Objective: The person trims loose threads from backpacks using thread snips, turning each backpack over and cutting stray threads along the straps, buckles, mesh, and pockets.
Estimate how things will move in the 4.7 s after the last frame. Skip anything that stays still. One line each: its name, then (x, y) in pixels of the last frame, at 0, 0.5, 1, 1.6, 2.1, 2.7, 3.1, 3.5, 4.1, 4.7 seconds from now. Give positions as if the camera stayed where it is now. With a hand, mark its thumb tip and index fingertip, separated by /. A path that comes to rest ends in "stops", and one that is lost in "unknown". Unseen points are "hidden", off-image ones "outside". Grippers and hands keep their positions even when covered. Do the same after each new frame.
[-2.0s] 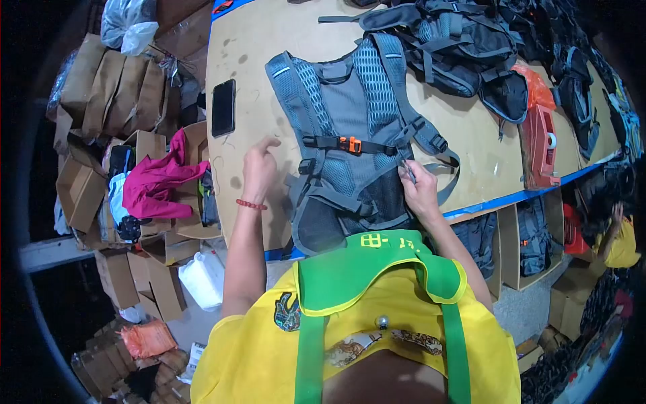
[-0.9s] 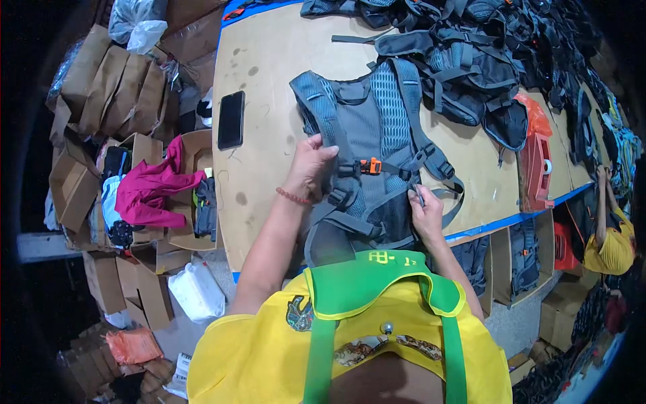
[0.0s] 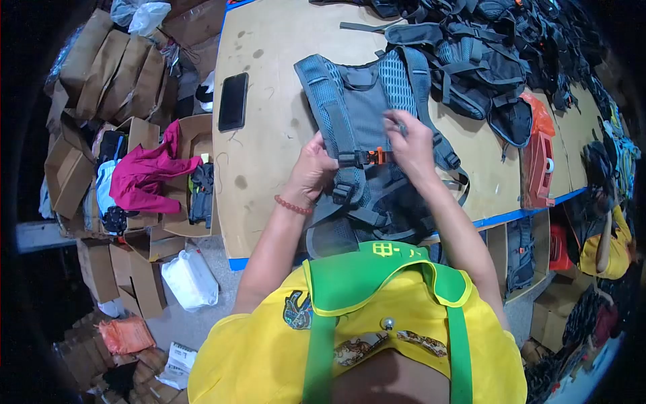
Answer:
gray backpack with orange buckle: (369, 154) (367, 149) (377, 153) (389, 147) (392, 147) (396, 143) (398, 140) (397, 139) (389, 156) (380, 158)
thread snips: (399, 124) (377, 111) (428, 149) (461, 160) (459, 167) (454, 181) (461, 187) (459, 194) (460, 196) (455, 210)
left hand: (346, 165)/(346, 126) (336, 153)/(337, 122) (332, 169)/(326, 123) (398, 147)/(391, 113) (422, 174)/(426, 160) (419, 166)/(423, 153) (419, 163)/(424, 154) (408, 166)/(414, 155) (362, 124)/(373, 115) (331, 118)/(336, 109)
right hand: (387, 124)/(388, 113) (365, 109)/(371, 121) (416, 144)/(417, 150) (444, 172)/(446, 169) (447, 176)/(446, 171) (443, 189)/(438, 184) (450, 194)/(445, 189) (447, 201)/(444, 198) (451, 198)/(447, 191) (448, 212)/(443, 209)

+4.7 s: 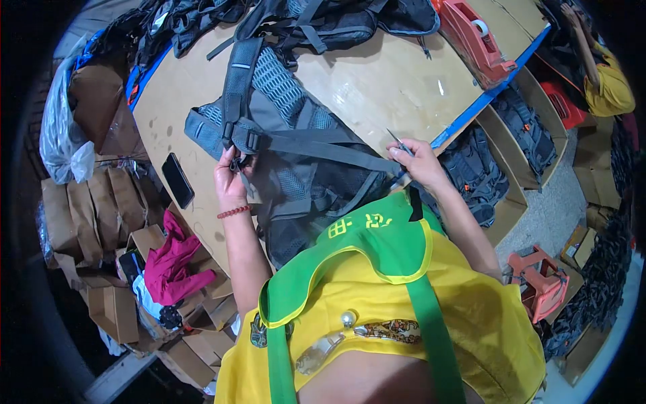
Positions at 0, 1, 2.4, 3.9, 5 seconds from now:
gray backpack with orange buckle: (288, 151) (296, 139) (288, 144) (277, 158) (265, 175)
thread snips: (400, 143) (381, 136) (360, 147) (333, 131) (392, 96)
left hand: (231, 150)/(231, 139) (334, 148)/(336, 143) (323, 166)/(325, 156) (312, 187)/(316, 177) (265, 226)/(248, 209)
right hand: (391, 151)/(387, 150) (384, 142)/(382, 148) (359, 150)/(361, 149) (343, 134)/(341, 128) (374, 108)/(368, 97)

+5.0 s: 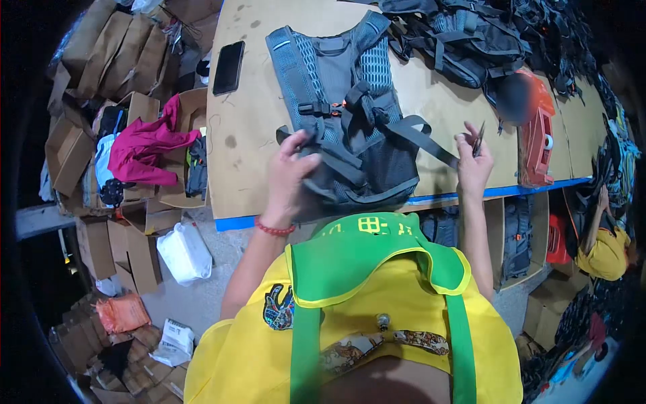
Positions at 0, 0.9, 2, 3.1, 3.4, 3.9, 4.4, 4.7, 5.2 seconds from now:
thread snips: (478, 139) (411, 137) (386, 151) (391, 119) (408, 110) (426, 106) (457, 116) (460, 121) (402, 133)
left hand: (315, 156)/(304, 132) (310, 169)/(297, 161) (322, 169)/(313, 158) (328, 172)/(325, 146) (331, 162)/(344, 164) (321, 170)/(335, 171) (303, 186)/(307, 180) (298, 176)/(300, 170) (308, 160)/(311, 166)
right hand: (461, 137)/(461, 126) (394, 142)/(397, 132) (378, 166)/(383, 164) (376, 124)/(377, 140) (388, 116)/(388, 132) (408, 106)/(408, 119) (442, 112)/(439, 123) (448, 116)/(444, 125) (409, 139)/(403, 130)

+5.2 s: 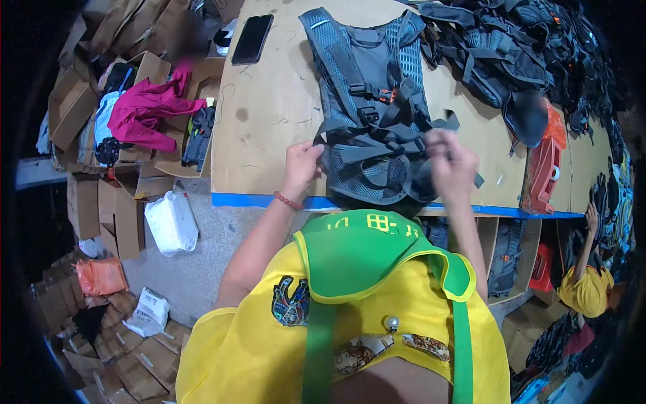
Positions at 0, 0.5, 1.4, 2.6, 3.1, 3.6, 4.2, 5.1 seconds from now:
gray backpack with orange buckle: (373, 106) (371, 101) (376, 92) (369, 97) (366, 96) (371, 92) (393, 88) (408, 87)
thread snips: (426, 137) (354, 142) (358, 136) (379, 120) (361, 80) (394, 68) (467, 70) (504, 175)
left hand: (322, 147)/(325, 153) (322, 139)/(326, 143) (329, 133)/(337, 135) (312, 85)/(314, 89) (266, 98)/(261, 81) (339, 104)/(342, 88) (349, 104)/(350, 84) (354, 109)/(361, 87)
right hand: (434, 145)/(430, 134) (355, 147)/(354, 138) (360, 145)/(377, 138) (376, 120)/(378, 126) (343, 84)/(358, 70) (373, 77)/(381, 58) (441, 72)/(448, 64) (495, 168)/(493, 164)

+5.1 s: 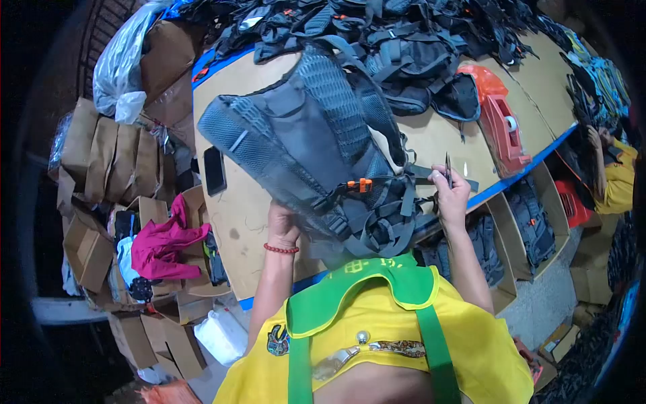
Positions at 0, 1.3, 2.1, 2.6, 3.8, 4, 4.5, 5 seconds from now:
gray backpack with orange buckle: (323, 162) (338, 155) (339, 150) (341, 155) (354, 143) (355, 144) (358, 148) (354, 152)
thread snips: (448, 172) (400, 103) (377, 125) (375, 104) (387, 102) (374, 105) (379, 105) (370, 97)
left hand: (295, 202)/(294, 180) (308, 223)/(311, 198) (310, 218)/(313, 191) (320, 221)/(321, 210) (333, 115)/(328, 106) (333, 114)/(331, 105) (334, 121)/(337, 111) (333, 133)/(335, 122)
right hand: (435, 172)/(432, 170) (386, 106)/(386, 86) (356, 125)/(364, 132) (355, 109)/(358, 122) (397, 107)/(372, 123) (370, 117)/(372, 115) (375, 116)/(389, 110) (368, 109)/(381, 100)

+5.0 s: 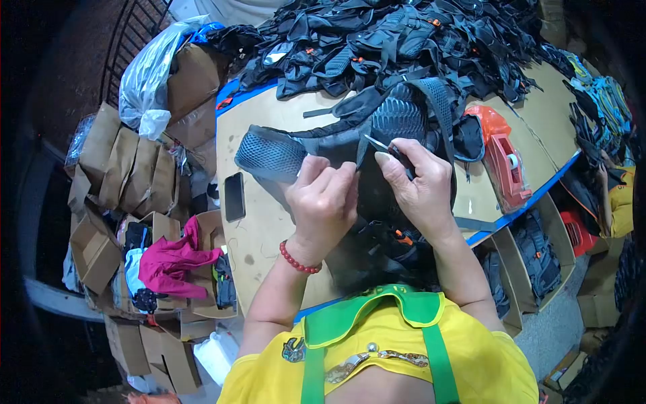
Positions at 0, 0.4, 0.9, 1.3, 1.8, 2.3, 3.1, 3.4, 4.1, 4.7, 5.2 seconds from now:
gray backpack with orange buckle: (368, 192) (368, 201) (369, 190) (438, 194) (557, 285) (473, 281) (473, 281) (473, 281) hidden hidden hidden
gray backpack with orange buckle: hidden hidden (445, 131) (445, 131) (445, 131) (445, 131) (396, 97) (393, 77) (365, 154) (332, 218) (327, 215)
thread snips: (384, 147) (349, 128) (468, 156) (505, 215) (607, 286) (510, 271) (419, 107) (416, 3) (406, 105) (390, 186) (390, 189)
left hand: (352, 176)/(354, 167) (348, 189)/(352, 176) (339, 174)/(334, 169) (468, 174)/(472, 154) (553, 276)/(567, 267) (366, 217)/(369, 198) (327, 208)/(320, 193) (327, 209)/(320, 194) (321, 215)/(318, 205) (238, 198)/(221, 192) (240, 189)/(226, 177)
right hand: (382, 158)/(392, 150) (345, 136)/(354, 130) (462, 163)/(464, 146) (479, 219)/(488, 200) (593, 284)/(596, 274) (518, 261)/(515, 262) (429, 106)/(429, 104) (421, 5)/outside outside (385, 186)/(391, 181) (387, 189)/(389, 184)

